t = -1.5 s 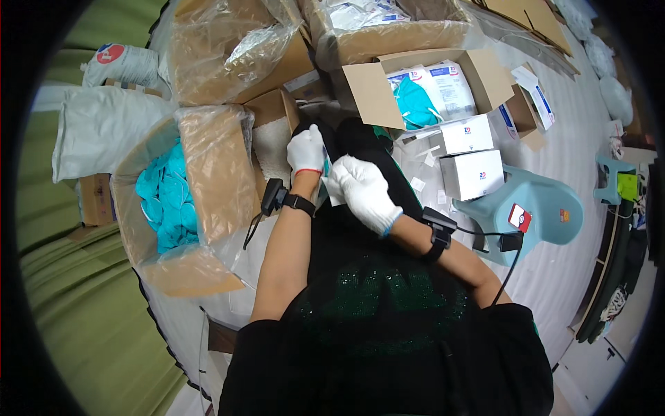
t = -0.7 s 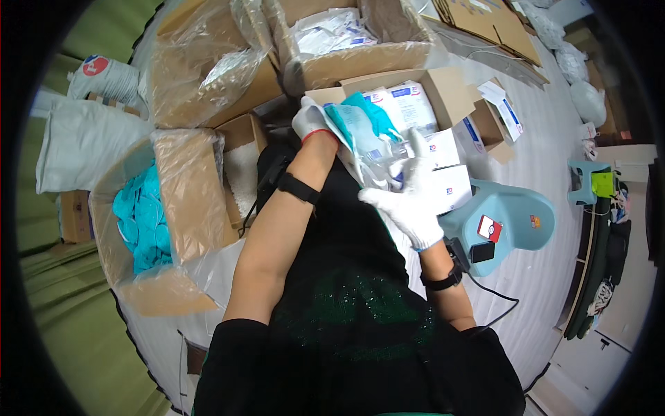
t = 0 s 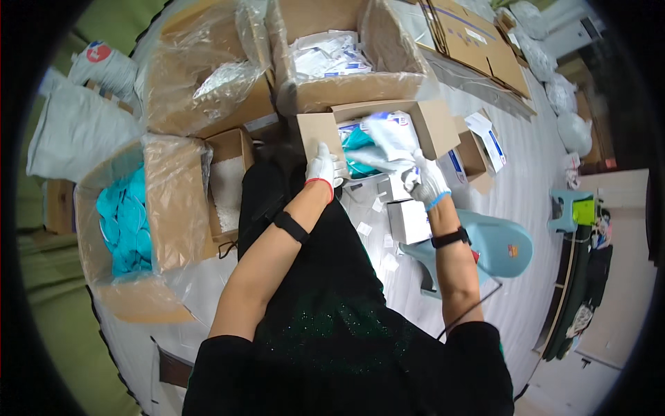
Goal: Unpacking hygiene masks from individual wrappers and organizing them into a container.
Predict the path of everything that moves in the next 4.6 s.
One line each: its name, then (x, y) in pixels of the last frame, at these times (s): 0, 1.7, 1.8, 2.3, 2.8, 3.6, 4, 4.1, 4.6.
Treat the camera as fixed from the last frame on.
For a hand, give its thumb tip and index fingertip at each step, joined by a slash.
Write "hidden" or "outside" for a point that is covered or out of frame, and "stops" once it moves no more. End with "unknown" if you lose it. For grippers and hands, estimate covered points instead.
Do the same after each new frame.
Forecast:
white and clear mask wrappers: (389, 144) (350, 1) (323, 24) hidden hidden hidden hidden hidden hidden
teal folded masks: (359, 154) (349, 134) (349, 131) (347, 133) (339, 119) stops
white and blue mask packets: (397, 137) (397, 137) (395, 140) (407, 135) (381, 123) (335, 205) (344, 205) (330, 193) (342, 214)
left hand: (317, 140)/(335, 155) (367, 164)/(366, 153) (372, 165)/(372, 154) (362, 162)/(366, 152) (387, 130)/(380, 133) (359, 187)/(350, 186) (323, 208)/(310, 207) (304, 183)/(297, 188) (354, 208)/(340, 202)
right hand: (412, 149)/(405, 157) (400, 70)/(394, 78) (396, 123)/(403, 118) (414, 138)/(415, 141) (370, 156)/(379, 135) (361, 170)/(367, 176) (350, 193)/(351, 195) (362, 192)/(358, 190) (345, 184)/(346, 195)

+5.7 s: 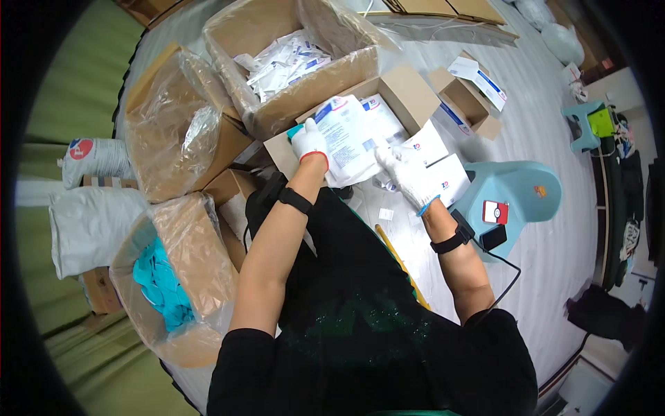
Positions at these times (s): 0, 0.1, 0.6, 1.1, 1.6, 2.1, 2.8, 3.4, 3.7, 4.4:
white and blue mask packets: (347, 138) (354, 138) (412, 120) (437, 113) (450, 132) (451, 118) (370, 138) (301, 54) (298, 65) (298, 65)
teal folded masks with white straps: hidden hidden (334, 141) (332, 153) (332, 153) (332, 153) (332, 153) (332, 153) (313, 135) (339, 114)
single white and clear mask packet: hidden hidden (380, 134) (386, 139) (377, 118) (353, 105) (331, 117) (291, 54) hidden hidden
left hand: (303, 115)/(315, 128) (308, 113)/(316, 130) (316, 118)/(328, 134) (368, 152)/(362, 131) (356, 118)/(356, 118) (331, 106)/(334, 100) (342, 169)/(350, 161) (346, 190)/(348, 180) (341, 170)/(321, 137) (368, 167)/(360, 152)
right hand: (377, 151)/(377, 165) (384, 142)/(382, 157) (415, 137)/(410, 136) (433, 129)/(430, 124) (457, 124)/(441, 127) (455, 129)/(441, 129) (386, 141)/(380, 135) (315, 34)/(319, 40) (386, 161)/(374, 113) (328, 145)/(326, 140)

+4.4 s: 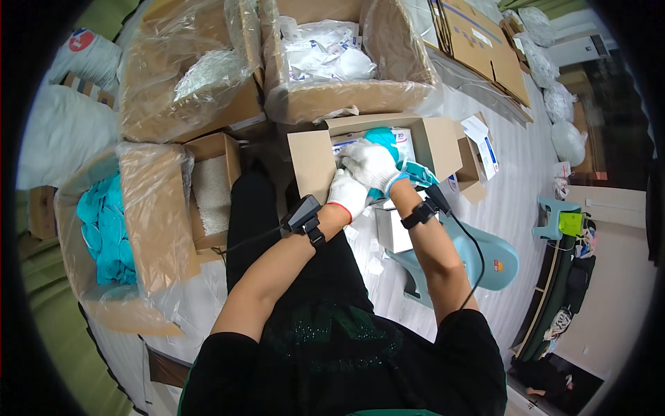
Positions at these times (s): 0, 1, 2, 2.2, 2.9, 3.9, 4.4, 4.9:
teal folded masks with white straps: (382, 144) (383, 174) hidden hidden (372, 170) stops
white and blue mask packets: (348, 148) (361, 141) (391, 184) (376, 181) (294, 262) (293, 270) (285, 271) (280, 263)
left hand: (369, 195)/(367, 178) (369, 200)/(366, 192) (375, 204)/(395, 186) (366, 212)/(387, 194) (295, 265)/(293, 247) (307, 251)/(303, 236) (294, 254)/(296, 245) (291, 261)/(291, 256)
right hand: (346, 160)/(344, 154) (381, 130)/(384, 127) (450, 191)/(451, 183) (434, 196)/(434, 184) (326, 247)/(324, 230) (318, 247)/(318, 245) (294, 242)/(301, 241) (325, 224)/(329, 230)

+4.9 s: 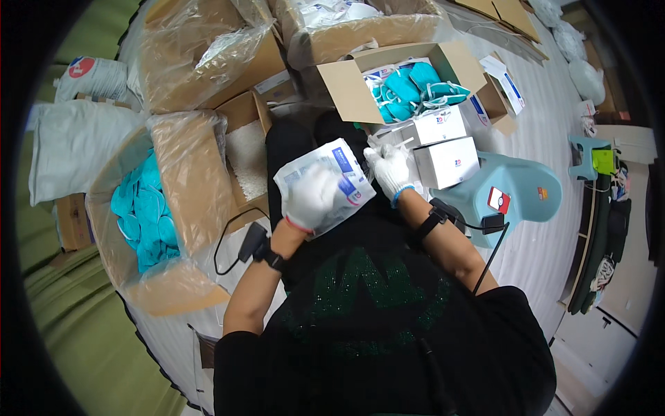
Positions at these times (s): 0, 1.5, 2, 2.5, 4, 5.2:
white and blue mask packets: (327, 185) (329, 195) (330, 205) (334, 208) (327, 199) (312, 220)
left hand: (339, 181)/(338, 175) (333, 159)/(326, 145) (337, 167)/(330, 167) (344, 184)/(339, 183) (334, 152)/(324, 153) (311, 178)/(303, 183)
right hand: (367, 152)/(372, 158) (362, 154)/(363, 152) (354, 168)/(361, 165) (358, 183)/(359, 168) (351, 154)/(362, 161) (319, 176)/(328, 178)

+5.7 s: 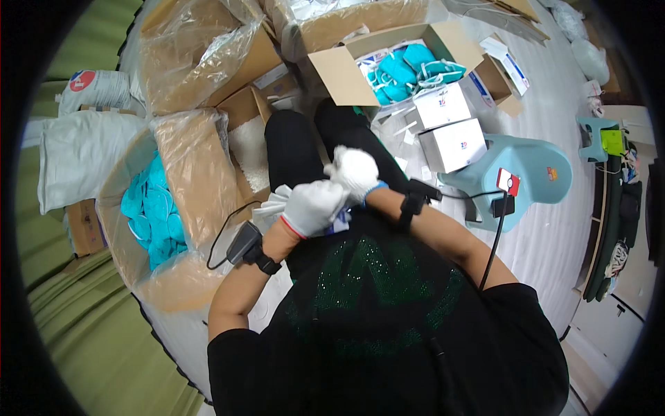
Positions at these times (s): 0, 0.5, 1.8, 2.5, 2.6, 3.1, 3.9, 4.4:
white and blue mask packets: (324, 216) (354, 183) (380, 64) (418, 52) (414, 57) (425, 55) (439, 50) (438, 50)
left hand: (344, 197)/(333, 199) (349, 164)/(346, 170) (362, 68)/(377, 69) (346, 65)/(360, 78) (349, 69)/(361, 81) (365, 68)/(367, 78) (385, 56)/(388, 46) (398, 59)/(399, 64)
right hand: (328, 173)/(337, 166) (363, 135)/(371, 142) (425, 62)/(419, 50) (461, 46)/(466, 46) (465, 51)/(464, 48) (468, 55)/(475, 59) (474, 68)/(477, 77) (470, 65)/(473, 74)

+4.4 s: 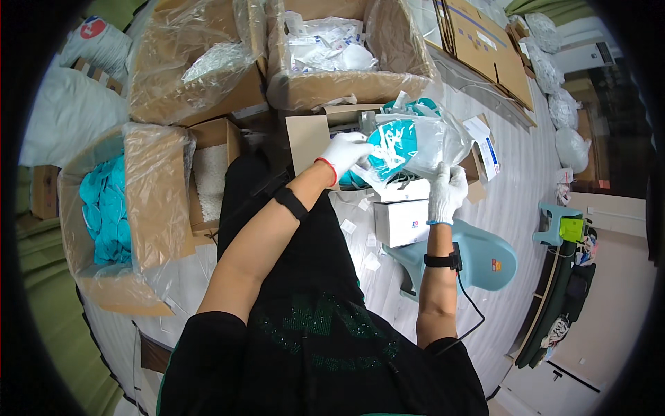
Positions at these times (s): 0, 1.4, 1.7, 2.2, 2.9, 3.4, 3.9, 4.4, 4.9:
white and blue mask packets: (418, 144) (473, 177) (468, 173) (445, 174) (499, 146) (344, 40) (332, 46) stops
teal folded masks with white straps: hidden (465, 182) (460, 172) (435, 174) (374, 145) (361, 156) (369, 188) (354, 196) (320, 169)
left hand: (374, 145)/(374, 149) (371, 114)/(366, 110) (416, 157)/(419, 148) (413, 176)/(419, 166) (369, 149)/(365, 139) (343, 150)/(347, 146) (350, 175)/(353, 165) (330, 190)/(331, 202) (306, 177)/(308, 175)
right hand: (443, 164)/(443, 173) (491, 200)/(489, 195) (485, 199)/(485, 190) (469, 193)/(465, 197) (467, 151)/(464, 149) (405, 100)/(406, 84) (395, 193)/(394, 178) (374, 203)/(375, 187) (366, 155)/(369, 145)

